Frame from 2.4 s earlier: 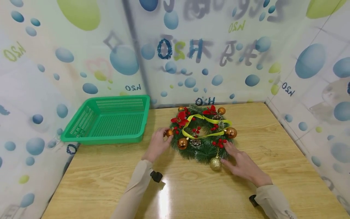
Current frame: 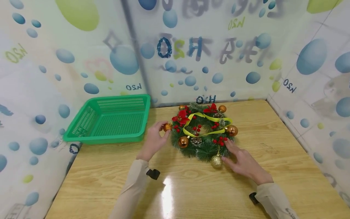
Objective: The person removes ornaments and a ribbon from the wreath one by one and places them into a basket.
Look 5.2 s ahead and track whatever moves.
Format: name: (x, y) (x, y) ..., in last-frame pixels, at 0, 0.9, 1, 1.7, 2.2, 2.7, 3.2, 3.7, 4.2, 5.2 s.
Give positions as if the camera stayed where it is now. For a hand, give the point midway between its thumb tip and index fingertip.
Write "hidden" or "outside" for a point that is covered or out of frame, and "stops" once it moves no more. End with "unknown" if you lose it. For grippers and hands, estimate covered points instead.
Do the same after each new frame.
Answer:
small orange ball ornament: (167, 127) (152, 117) (147, 116) (125, 109) (116, 105) (113, 107) (110, 109) (107, 115) (122, 127) (122, 127)
left hand: (167, 127) (151, 117) (147, 115) (123, 108) (113, 104) (111, 106) (108, 109) (106, 115) (105, 115) (118, 113)

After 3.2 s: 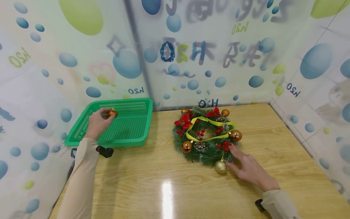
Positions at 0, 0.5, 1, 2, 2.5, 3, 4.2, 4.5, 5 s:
small orange ball ornament: (113, 113) (111, 119) (126, 131) stops
left hand: (110, 113) (108, 119) (107, 119) (121, 116) (131, 116) (139, 118) (171, 129) (177, 134) (183, 141)

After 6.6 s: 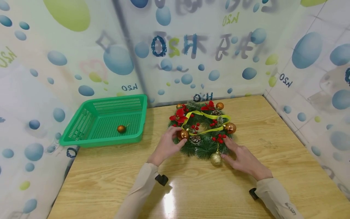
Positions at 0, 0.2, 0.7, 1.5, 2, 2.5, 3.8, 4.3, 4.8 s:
shiny copper ball ornament: (184, 135) (185, 132) (186, 128) (189, 125) (190, 124) (180, 123) (148, 118) (135, 116) (123, 117)
left hand: (182, 135) (184, 132) (185, 128) (188, 124) (188, 123) (178, 122) (145, 117) (132, 115) (120, 116)

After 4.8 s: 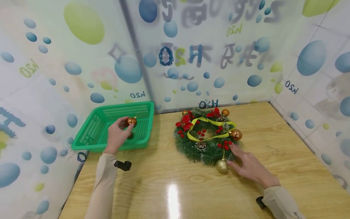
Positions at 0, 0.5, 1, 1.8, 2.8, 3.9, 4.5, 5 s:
shiny copper ball ornament: (132, 122) (124, 123) (120, 126) (115, 125) (131, 123) stops
left hand: (128, 121) (119, 123) (116, 125) (111, 124) (120, 121) (135, 123) (144, 122) (154, 123)

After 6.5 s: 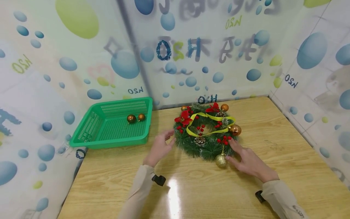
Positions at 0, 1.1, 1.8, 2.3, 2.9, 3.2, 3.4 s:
right hand: (225, 149) (222, 150) (219, 152) (217, 154) (214, 155) stops

